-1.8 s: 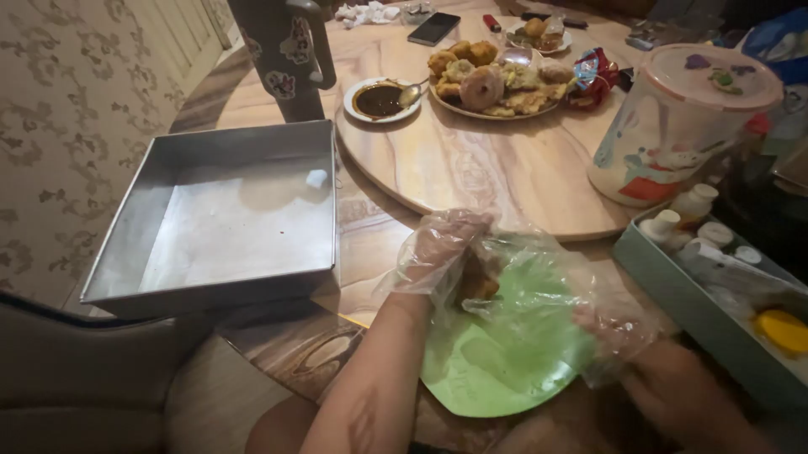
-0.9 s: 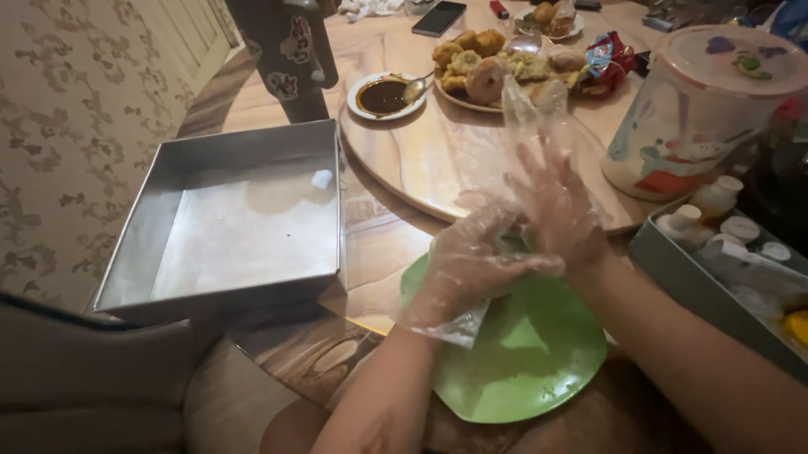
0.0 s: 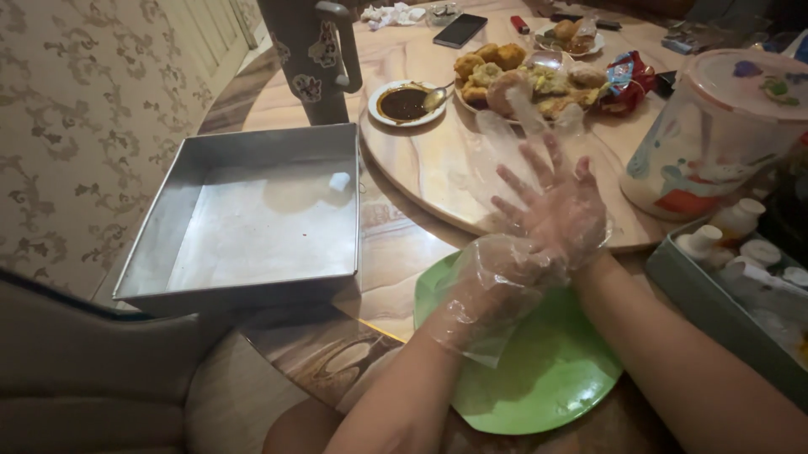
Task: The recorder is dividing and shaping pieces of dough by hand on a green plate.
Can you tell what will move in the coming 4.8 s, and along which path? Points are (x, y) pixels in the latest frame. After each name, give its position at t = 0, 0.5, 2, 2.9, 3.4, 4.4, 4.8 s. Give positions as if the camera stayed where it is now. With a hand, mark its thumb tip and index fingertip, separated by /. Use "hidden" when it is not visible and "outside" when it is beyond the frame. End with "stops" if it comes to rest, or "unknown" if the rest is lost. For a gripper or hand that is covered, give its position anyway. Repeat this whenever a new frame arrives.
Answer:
large lump of brown dough: hidden hidden (496, 296) (498, 298) (493, 303) (516, 319) (533, 311)
left hand: (555, 286)/(546, 266) (566, 288)/(568, 303) (388, 183)/(436, 160) (437, 181)/(485, 204) (464, 195)/(483, 215) (464, 201)/(480, 221) (462, 201)/(479, 220)
right hand: (586, 161)/(555, 129) (614, 152)/(553, 123) (477, 333)/(456, 263) (479, 290)/(502, 297) (510, 352)/(489, 278) (548, 344)/(543, 300) (531, 327)/(550, 303)

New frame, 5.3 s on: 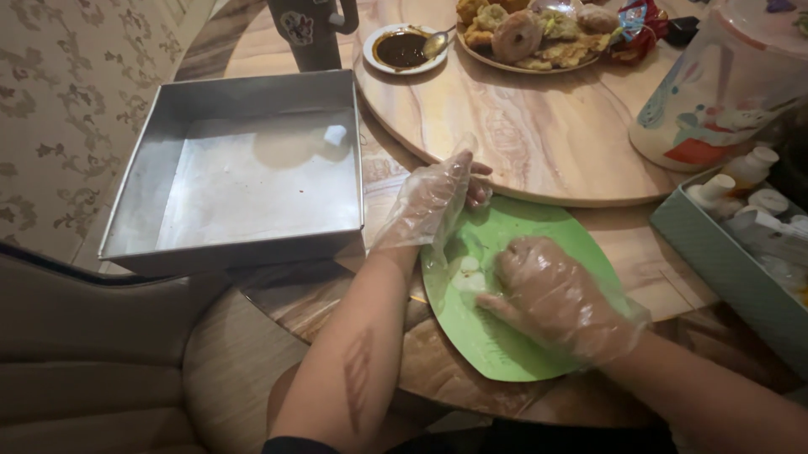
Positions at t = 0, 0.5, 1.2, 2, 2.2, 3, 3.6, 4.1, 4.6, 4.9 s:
large lump of brown dough: hidden hidden (521, 269) (505, 266) (498, 266) (514, 268) (547, 269) (524, 286) (512, 279) (507, 276)
left hand: (470, 157)/(489, 173) (473, 159)/(492, 176) (483, 159)/(500, 180) (504, 174)/(510, 183) (486, 175)/(487, 184) (480, 193)/(498, 176) (488, 185)/(488, 188) (490, 182)/(484, 198) (492, 178)/(486, 188) (488, 186)/(487, 193)
right hand: (474, 298)/(506, 277) (477, 252)/(498, 261) (520, 248)/(490, 202) (519, 281)/(520, 266) (520, 280)/(524, 269) (587, 311)/(532, 257) (560, 284)/(572, 266) (503, 297)/(476, 268) (485, 272)/(487, 269) (471, 264)/(491, 269)

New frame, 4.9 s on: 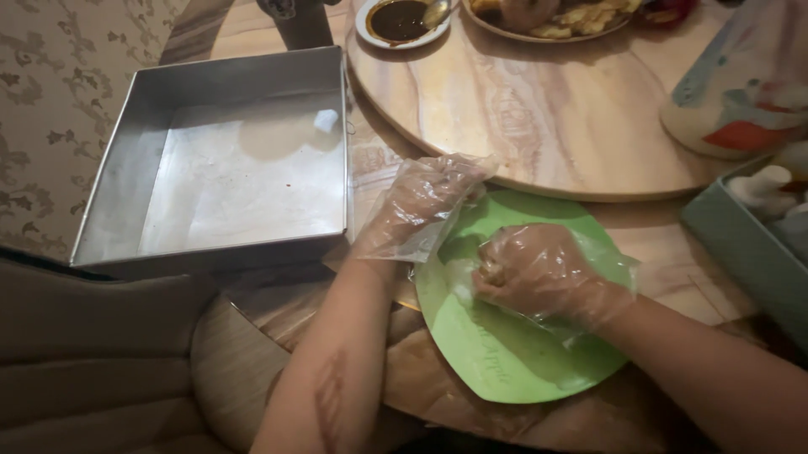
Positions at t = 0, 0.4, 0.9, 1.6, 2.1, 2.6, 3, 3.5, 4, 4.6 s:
large lump of brown dough: (504, 278) (495, 271) (519, 276) (537, 301) (537, 304) (528, 291) (488, 256) hidden hidden (512, 283)
left hand: (482, 178)/(484, 184) (479, 173)/(481, 175) (530, 199)/(534, 181) (565, 279)/(537, 278) (557, 256)/(529, 263) (562, 225)/(527, 230) (457, 140)/(491, 170) (454, 127)/(491, 165) (456, 134)/(487, 170) (470, 157)/(490, 183)
right hand: (466, 264)/(489, 268) (464, 294)/(475, 256) (656, 170)/(616, 129) (635, 153)/(594, 143) (605, 173)/(582, 173) (606, 177)/(575, 161) (498, 291)/(471, 240) (467, 302)/(492, 275) (475, 284)/(510, 288) (534, 302)/(523, 230)

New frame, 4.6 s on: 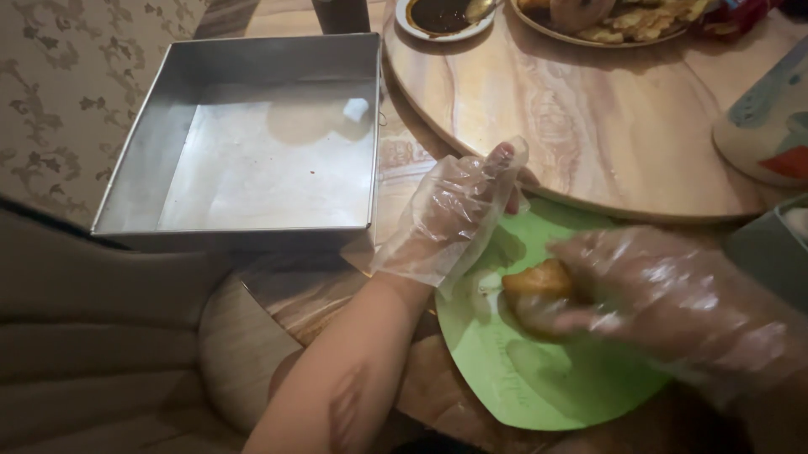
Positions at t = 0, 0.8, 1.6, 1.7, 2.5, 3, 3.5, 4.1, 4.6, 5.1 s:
large lump of brown dough: (540, 296) (517, 282) (520, 263) (519, 262) (551, 288) (549, 305) (554, 266) (572, 250) (591, 258) (564, 274)
left hand: (519, 163)/(534, 192) (522, 158)/(538, 197) (531, 171)/(530, 215) (523, 168)/(533, 206) (534, 155)/(533, 201) (539, 152)/(547, 202) (538, 147)/(531, 200) (533, 151)/(543, 204) stops
right hand: (564, 321)/(558, 243) (534, 292)/(514, 254) (531, 288)/(548, 287) (529, 289)/(551, 285) (537, 308)/(522, 278) (566, 339)/(550, 304) (549, 279)/(531, 243) (562, 279)/(566, 243) (567, 250)/(587, 256) (558, 262)/(578, 272)

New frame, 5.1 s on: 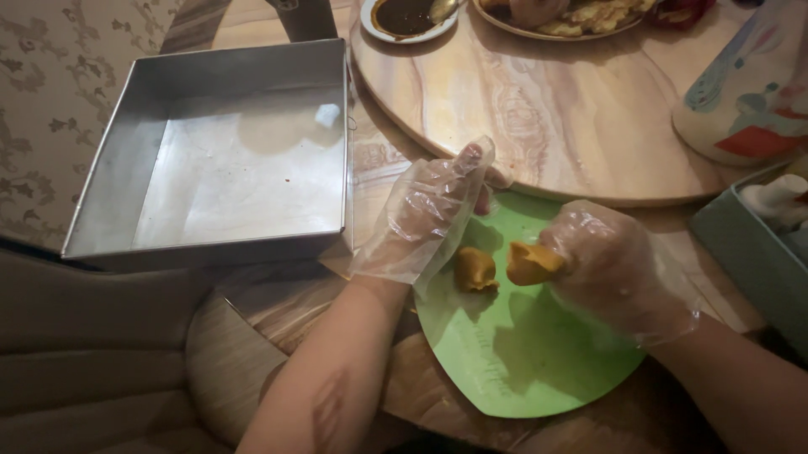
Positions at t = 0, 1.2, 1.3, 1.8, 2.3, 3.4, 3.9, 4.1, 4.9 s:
large lump of brown dough: (534, 264) (524, 240) (517, 246) (514, 250) (528, 262) (543, 255) (554, 248) stops
small piece of brown dough: hidden hidden hidden hidden hidden hidden (502, 237) (501, 240) (507, 202)
left hand: (486, 149)/(505, 193) (521, 215)/(520, 216) (529, 217)/(529, 215) (524, 201)/(512, 222) (517, 201)/(511, 207) (528, 223)/(528, 211) (513, 204)/(500, 226) (519, 209)/(504, 227) (546, 220)/(527, 215)
right hand: (528, 251)/(547, 260) (532, 251)/(531, 216) (522, 249)/(523, 217) (536, 238)/(528, 220) (552, 272)/(545, 249) (530, 233)/(547, 246) (570, 201)/(563, 205) (589, 191)/(571, 196) (636, 209)/(600, 184)

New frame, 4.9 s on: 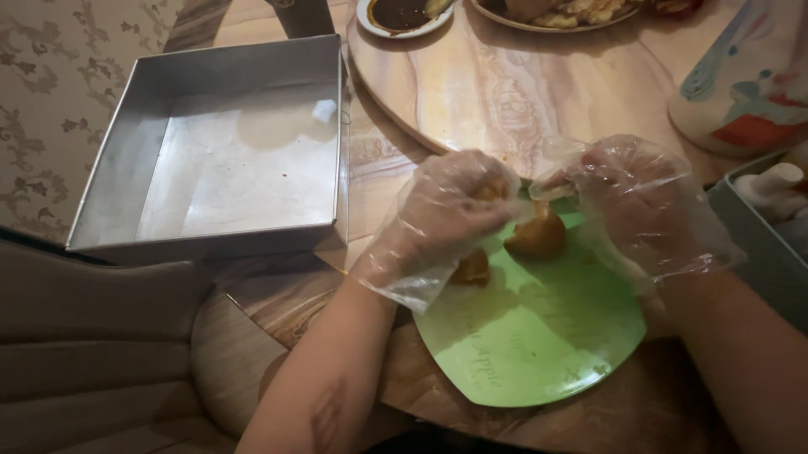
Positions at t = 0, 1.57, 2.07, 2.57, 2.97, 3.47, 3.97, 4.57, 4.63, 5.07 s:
small piece of brown dough: (489, 193) (513, 165) hidden hidden hidden hidden (507, 222) (466, 212) (466, 211) (444, 186)
left hand: (527, 211)/(509, 206) (460, 163)/(515, 130) (492, 172)/(579, 192) (449, 130)/(531, 130) (440, 139)/(519, 120) (462, 134)/(550, 148) (485, 154)/(513, 150) (489, 152)/(502, 169) (489, 151)/(501, 169) (447, 130)/(457, 153)
right hand: (618, 198)/(582, 174) (518, 221)/(536, 148) (526, 246)/(549, 224) (572, 180)/(583, 166) (544, 209)/(583, 230) (522, 242)/(520, 230) (513, 245)/(508, 181) (522, 227)/(521, 169) (511, 231)/(514, 176) (502, 266)/(477, 208)

